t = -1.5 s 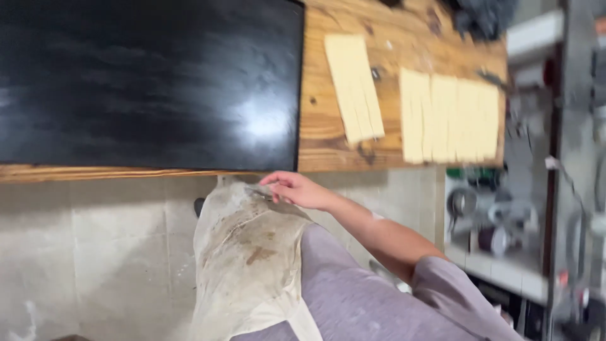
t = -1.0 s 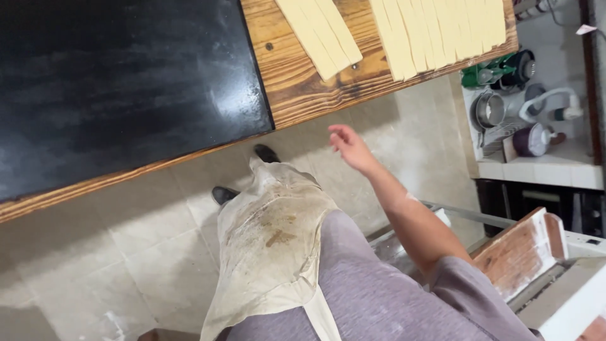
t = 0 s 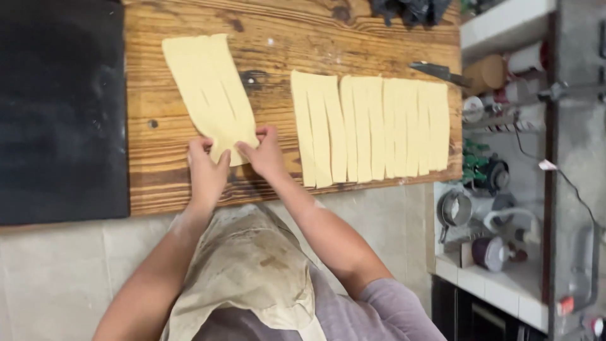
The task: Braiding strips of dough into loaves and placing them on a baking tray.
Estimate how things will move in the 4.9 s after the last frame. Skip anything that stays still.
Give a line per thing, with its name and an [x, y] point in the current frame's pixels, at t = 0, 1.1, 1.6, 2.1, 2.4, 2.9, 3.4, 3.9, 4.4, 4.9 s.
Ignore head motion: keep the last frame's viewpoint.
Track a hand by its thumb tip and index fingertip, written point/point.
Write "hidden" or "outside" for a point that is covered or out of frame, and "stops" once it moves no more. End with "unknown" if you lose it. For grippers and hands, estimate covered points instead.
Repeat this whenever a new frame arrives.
three-strand dough piece: [212, 98] [217, 125] [214, 126] [226, 133] [201, 125] [180, 117] [176, 116] [167, 124] [227, 131] [217, 128]
left hand: [223, 156]/[207, 147] [225, 189]/[232, 176] [179, 182]/[161, 165] [207, 109]/[206, 83] [187, 68]/[198, 76] [157, 103]/[155, 80] [135, 148]/[119, 124] [76, 140]/[75, 142] [195, 142]/[191, 116] [186, 102]/[184, 84]
right hand: [239, 147]/[258, 133] [290, 149]/[290, 140] [307, 134]/[310, 120] [332, 119]/[336, 109] [232, 158]/[227, 142] [185, 177]/[207, 148] [247, 148]/[251, 114] [192, 124]/[179, 95] [249, 159]/[251, 162] [251, 158]/[250, 165]

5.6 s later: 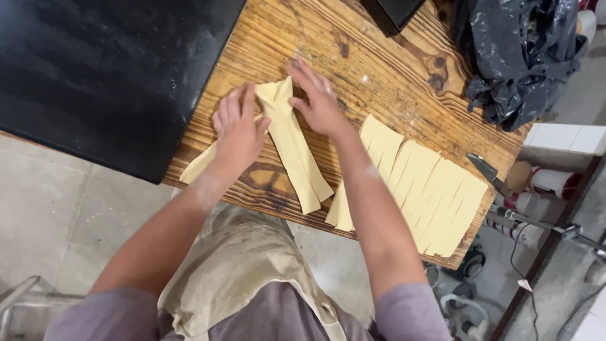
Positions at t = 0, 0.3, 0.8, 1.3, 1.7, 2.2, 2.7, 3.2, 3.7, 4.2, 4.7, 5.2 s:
three-strand dough piece: [289, 142] [286, 138] [287, 122] [288, 119] [289, 121] [304, 116] [308, 120] [311, 119] [310, 119] [308, 118] [283, 122] [270, 125]
left hand: [270, 120]/[254, 83] [279, 99]/[271, 88] [265, 137]/[260, 100] [294, 158]/[303, 131] [282, 129]/[288, 98] [285, 122]/[290, 89] [296, 108]/[297, 76] [304, 108]/[311, 76] [303, 108]/[310, 77] [303, 100]/[309, 77] [274, 102]/[276, 76] [239, 175]/[230, 154]
right hand: [291, 104]/[289, 72] [288, 92]/[293, 82] [308, 159]/[322, 140] [369, 148]/[380, 137] [309, 157]/[336, 133] [349, 181]/[334, 157] [367, 136]/[378, 118] [382, 143]/[394, 128] [391, 136]/[397, 132] [332, 176]/[340, 161] [229, 199]/[225, 181] [286, 141]/[296, 113]

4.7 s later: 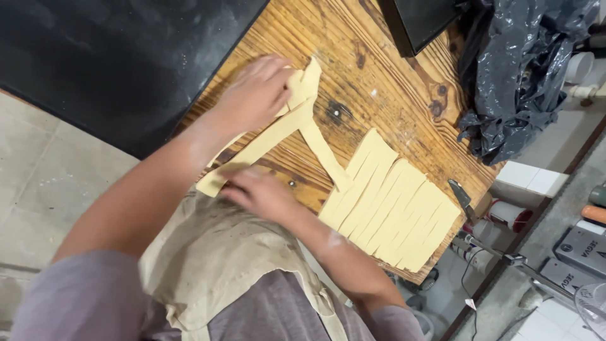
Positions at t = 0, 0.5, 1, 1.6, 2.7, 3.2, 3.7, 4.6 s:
three-strand dough piece: [294, 120] [276, 120] [275, 126] [299, 121] [302, 125] [289, 134] [276, 143] [277, 157]
left hand: [288, 98]/[294, 73] [236, 166]/[229, 143] [186, 183]/[185, 171] [293, 173]/[307, 147] [303, 131]/[316, 102] [242, 174]/[232, 143] [210, 169]/[213, 158] [267, 233]/[278, 211]
right hand: [225, 190]/[223, 170] [289, 140]/[304, 113] [291, 109]/[296, 80] [316, 194]/[307, 197] [316, 199]/[321, 187] [273, 182]/[274, 162] [270, 177]/[274, 150] [294, 176]/[278, 163]

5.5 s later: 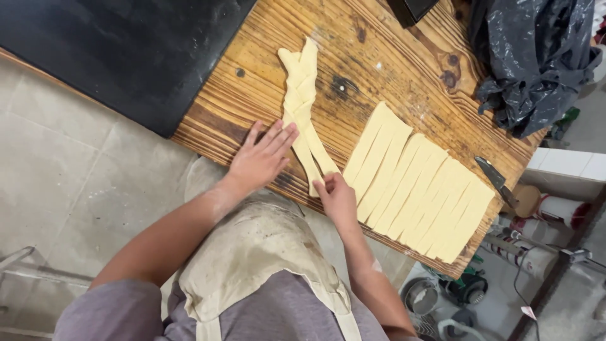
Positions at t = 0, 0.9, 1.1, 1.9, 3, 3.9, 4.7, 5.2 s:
left hand: [291, 162]/[298, 134] [283, 157]/[292, 134] [258, 166]/[252, 137] [248, 168]/[253, 144] [267, 176]/[277, 162] [279, 180]/[295, 165] [254, 165]/[257, 143] [232, 156]/[231, 145]
right hand: [313, 182]/[322, 182] [311, 177]/[313, 166] [263, 190]/[262, 170] [288, 179]/[282, 161] [280, 178]/[289, 162] [296, 189]/[298, 178] [267, 187]/[264, 173] [262, 189]/[257, 172]

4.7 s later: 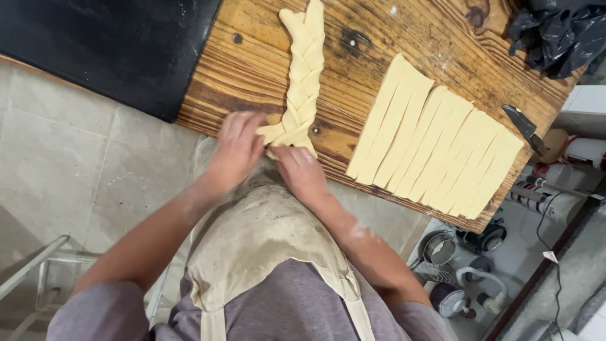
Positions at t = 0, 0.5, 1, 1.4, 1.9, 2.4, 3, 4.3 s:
left hand: [267, 143]/[268, 118] [242, 135]/[241, 124] [295, 168]/[299, 161] [287, 161]/[278, 147] [288, 162]/[279, 138] [280, 163]/[296, 152] [279, 158]/[276, 148] [279, 164]/[301, 152]
right hand: [283, 163]/[278, 150] [278, 167]/[271, 149] [306, 158]/[316, 139] [292, 155]/[312, 141] [299, 153]/[324, 130] [316, 151]/[325, 134] [296, 168]/[289, 153] [314, 174]/[303, 159]

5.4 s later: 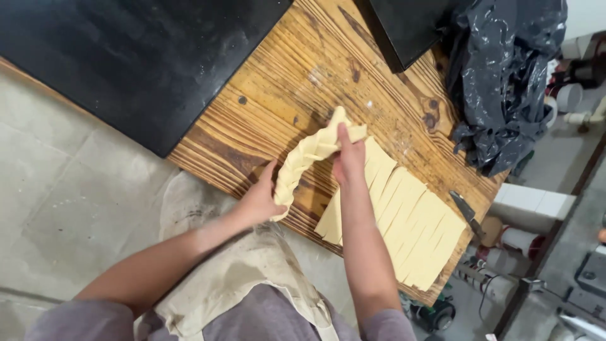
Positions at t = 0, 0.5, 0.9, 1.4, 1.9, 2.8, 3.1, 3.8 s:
three-strand dough piece: [307, 153] [268, 143] [106, 43] outside outside outside outside outside
left hand: [288, 211]/[278, 160] [234, 188]/[245, 156] [52, 101]/[76, 62] outside outside outside outside outside
right hand: [340, 123]/[345, 119] [314, 106]/[304, 94] outside outside outside outside outside [151, 39]/[154, 37]

